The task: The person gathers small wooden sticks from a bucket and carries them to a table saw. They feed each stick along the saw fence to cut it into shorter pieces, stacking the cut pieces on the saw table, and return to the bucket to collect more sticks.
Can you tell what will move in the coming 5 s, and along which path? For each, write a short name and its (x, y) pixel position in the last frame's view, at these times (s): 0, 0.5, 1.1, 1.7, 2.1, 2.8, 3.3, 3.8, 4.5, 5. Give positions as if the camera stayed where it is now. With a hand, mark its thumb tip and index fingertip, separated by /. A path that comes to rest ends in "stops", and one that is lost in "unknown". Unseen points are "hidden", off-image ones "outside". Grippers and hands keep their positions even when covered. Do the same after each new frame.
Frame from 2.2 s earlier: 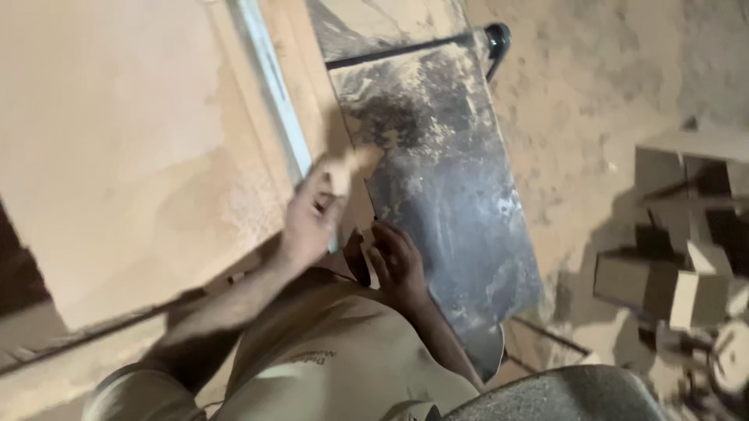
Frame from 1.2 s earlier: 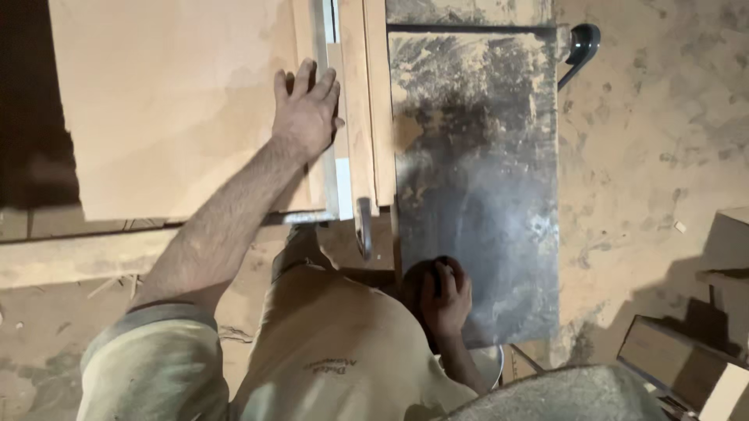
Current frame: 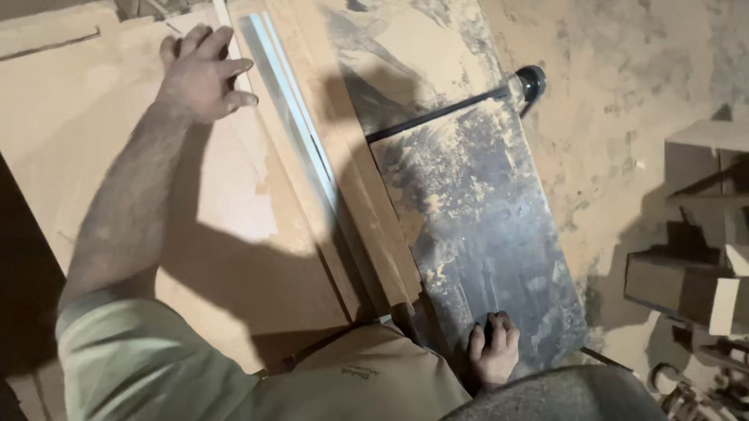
bundle of wooden sticks: hidden hidden (542, 387) (473, 366) (484, 354) (457, 360) (475, 349) (480, 373) outside (522, 331)
left hand: (245, 94)/(243, 54) (391, 145)/(403, 114) outside/(523, 409) (458, 347)/(451, 333) (457, 346)/(450, 335) (436, 338)/(431, 331) (469, 350)/(469, 347) (462, 374)/(450, 371) outside (497, 372)/(534, 335)
right hand: (479, 329)/(491, 316) (465, 325)/(480, 321) (464, 405)/(468, 397) (462, 362)/(453, 372) (467, 354)/(467, 349) (447, 361)/(447, 363) (443, 351)/(437, 352) (462, 374)/(453, 364) outside (460, 344)/(495, 320)

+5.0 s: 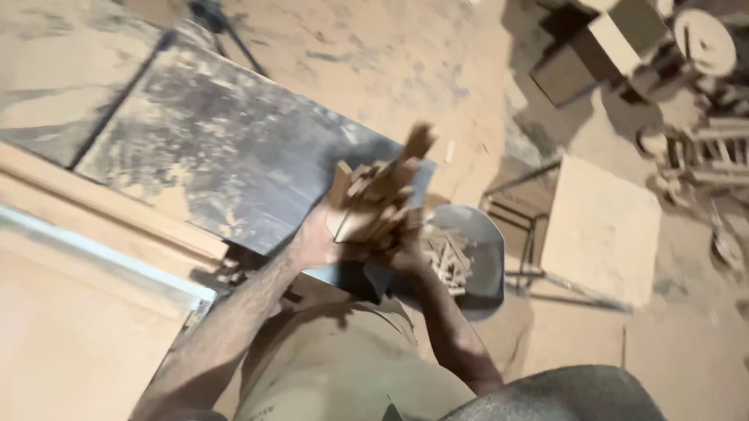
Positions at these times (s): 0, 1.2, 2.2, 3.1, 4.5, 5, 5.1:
bundle of wooden sticks: (377, 201) (334, 177) (329, 185) (325, 198) (338, 186) stops
small wooden stick: hidden hidden hidden (278, 222) (108, 230) (59, 206) (38, 197)
left hand: (363, 250)/(360, 194) (322, 194)/(316, 171) (306, 192)/(291, 184) (263, 221)/(237, 203) (140, 242)/(79, 221) (73, 215)/(7, 194) (54, 206)/outside
right hand: (366, 257)/(382, 214) (338, 228)/(333, 186) (307, 187)/(327, 149) (314, 230)/(326, 150) (324, 217)/(330, 143) (327, 215)/(343, 145) (324, 216)/(338, 144)

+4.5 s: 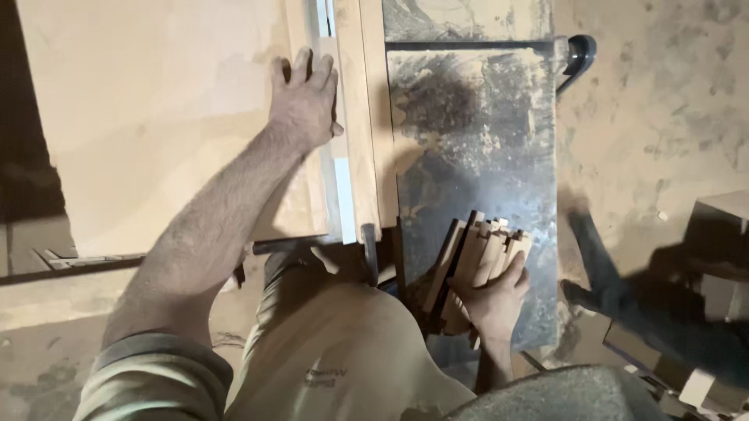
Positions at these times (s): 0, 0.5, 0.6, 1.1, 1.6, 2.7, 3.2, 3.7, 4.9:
bundle of wooden sticks: (486, 275) (487, 271) (485, 270) (478, 277) (505, 276) (499, 267) (495, 260) (488, 263) (494, 248)
small wooden stick: (335, 99) (329, 38) (328, 15) hidden hidden hidden hidden hidden hidden
small wooden stick: (442, 267) (442, 267) (442, 267) (442, 267) (439, 267) (341, 167) (328, 72) hidden hidden
left hand: (338, 133)/(329, 70) (328, 56)/outside (327, 35)/outside (400, 90)/(403, 71) (434, 254)/(446, 209) (340, 184)/(334, 130) (328, 98)/(325, 42) outside (455, 216)/(465, 186)
right hand: (452, 281)/(527, 254) (454, 281)/(528, 261) (452, 280)/(528, 259) (452, 289)/(531, 267) (469, 279)/(550, 259) (465, 276)/(538, 241) (464, 275)/(537, 245) (458, 272)/(534, 244) (460, 248)/(543, 228)

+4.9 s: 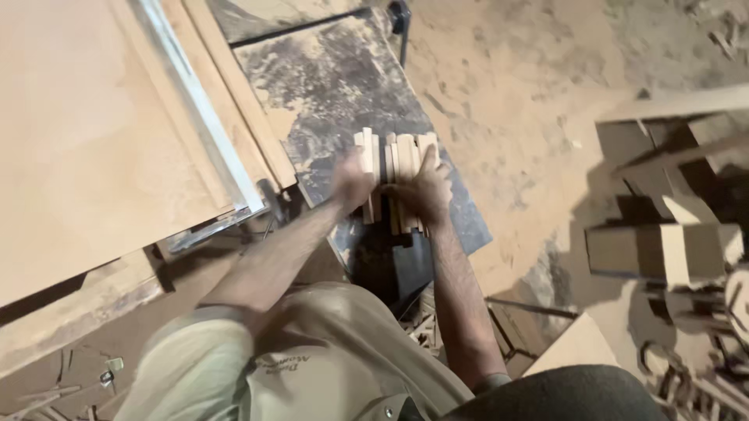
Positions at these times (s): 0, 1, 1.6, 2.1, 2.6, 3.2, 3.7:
bundle of wooden sticks: (408, 179) (400, 174) (404, 179) (392, 188) (388, 182) (393, 176) (397, 171)
small wooden stick: (364, 175) (249, 171) (211, 100) (164, 46) outside outside hidden
small wooden stick: hidden (357, 169) (357, 169) (357, 169) (357, 169) (285, 139) (242, 179)
left hand: (367, 170)/(363, 141) (258, 184)/(237, 151) (221, 115)/(197, 78) (144, 10)/outside (340, 157)/(339, 153) (289, 163)/(277, 130) (246, 176)/(237, 159)
right hand: (381, 192)/(436, 145) (375, 192)/(423, 135) (380, 199)/(427, 146) (375, 203)/(425, 155) (373, 197)/(427, 148) (367, 184)/(424, 147) (372, 182)/(421, 131)

